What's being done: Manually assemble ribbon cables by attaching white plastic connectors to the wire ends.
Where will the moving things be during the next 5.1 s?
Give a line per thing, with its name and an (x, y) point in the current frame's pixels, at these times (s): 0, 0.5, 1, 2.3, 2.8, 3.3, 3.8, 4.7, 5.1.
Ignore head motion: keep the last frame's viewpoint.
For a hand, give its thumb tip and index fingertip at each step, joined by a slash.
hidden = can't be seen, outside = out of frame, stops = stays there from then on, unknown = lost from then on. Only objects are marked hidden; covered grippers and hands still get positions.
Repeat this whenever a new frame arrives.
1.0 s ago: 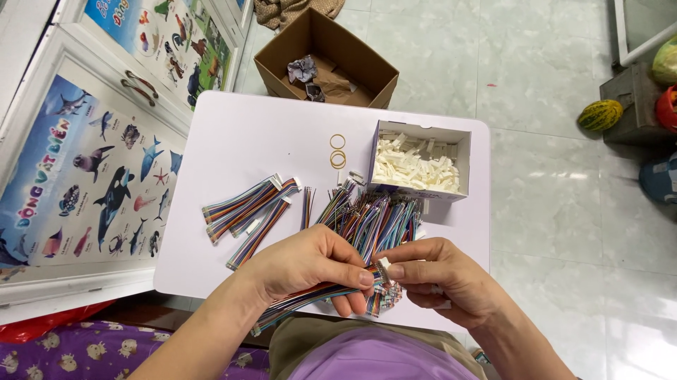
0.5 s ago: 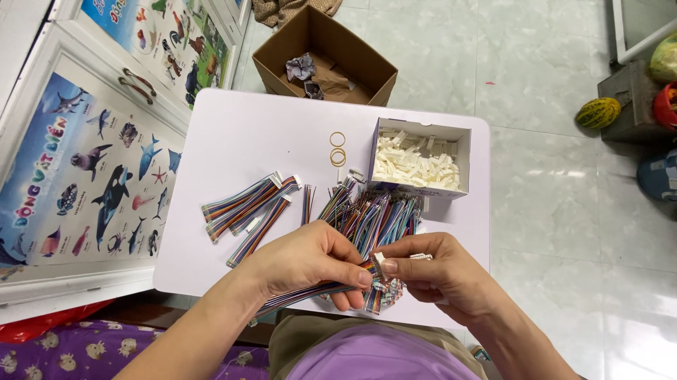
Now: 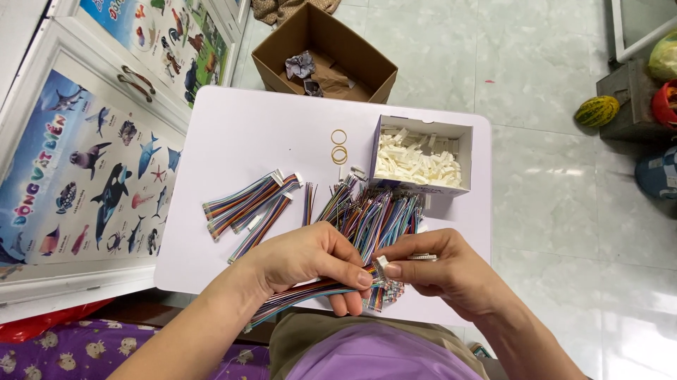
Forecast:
rainbow ribbon cable: (310, 293) (310, 290) (310, 290) (317, 285) (344, 263) (343, 278) (336, 263) (247, 227) (247, 227)
white plastic connector: (382, 266) (380, 266) (379, 264) (377, 262) (378, 256) (375, 260) (369, 250) (287, 210) (287, 210)
small bunch of white connectors: (423, 258) (419, 259) (419, 258) (413, 261) (415, 255) (410, 261) (406, 253) hidden hidden
left hand: (368, 279)/(363, 291) (368, 275)/(365, 286) (367, 277)/(365, 287) (371, 273)/(363, 285) (370, 263)/(359, 281) (363, 264)/(358, 288) (358, 267)/(347, 286) (369, 283)/(349, 263) (370, 272)/(364, 268)
right hand: (391, 268)/(382, 261) (389, 268)/(379, 260) (386, 269)/(381, 261) (380, 264)/(377, 260) (385, 260)/(381, 257) (378, 263)/(375, 262) (373, 256)/(371, 252) (419, 225)/(404, 242) (381, 261)/(394, 293)

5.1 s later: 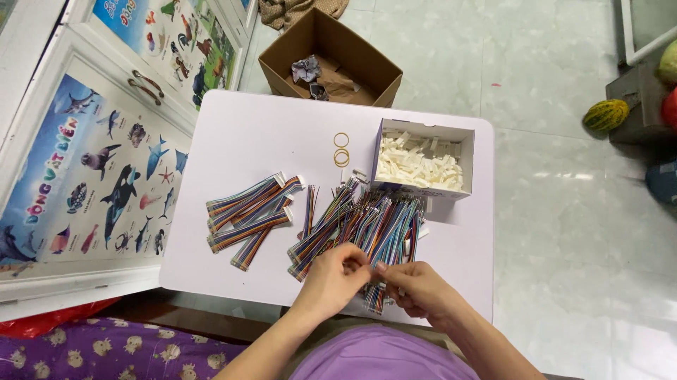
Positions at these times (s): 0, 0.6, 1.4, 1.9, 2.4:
rainbow ribbon cable: hidden hidden (389, 265) (404, 224) (389, 237)
left hand: (369, 275)/(364, 271) (368, 269)/(375, 274) (359, 246)/(367, 253) (389, 263)/(406, 266) (396, 251)/(404, 254)
right hand: (381, 265)/(394, 296) (378, 282)/(372, 291) (415, 296)/(417, 312) (393, 280)/(395, 300) (389, 305)/(399, 321)

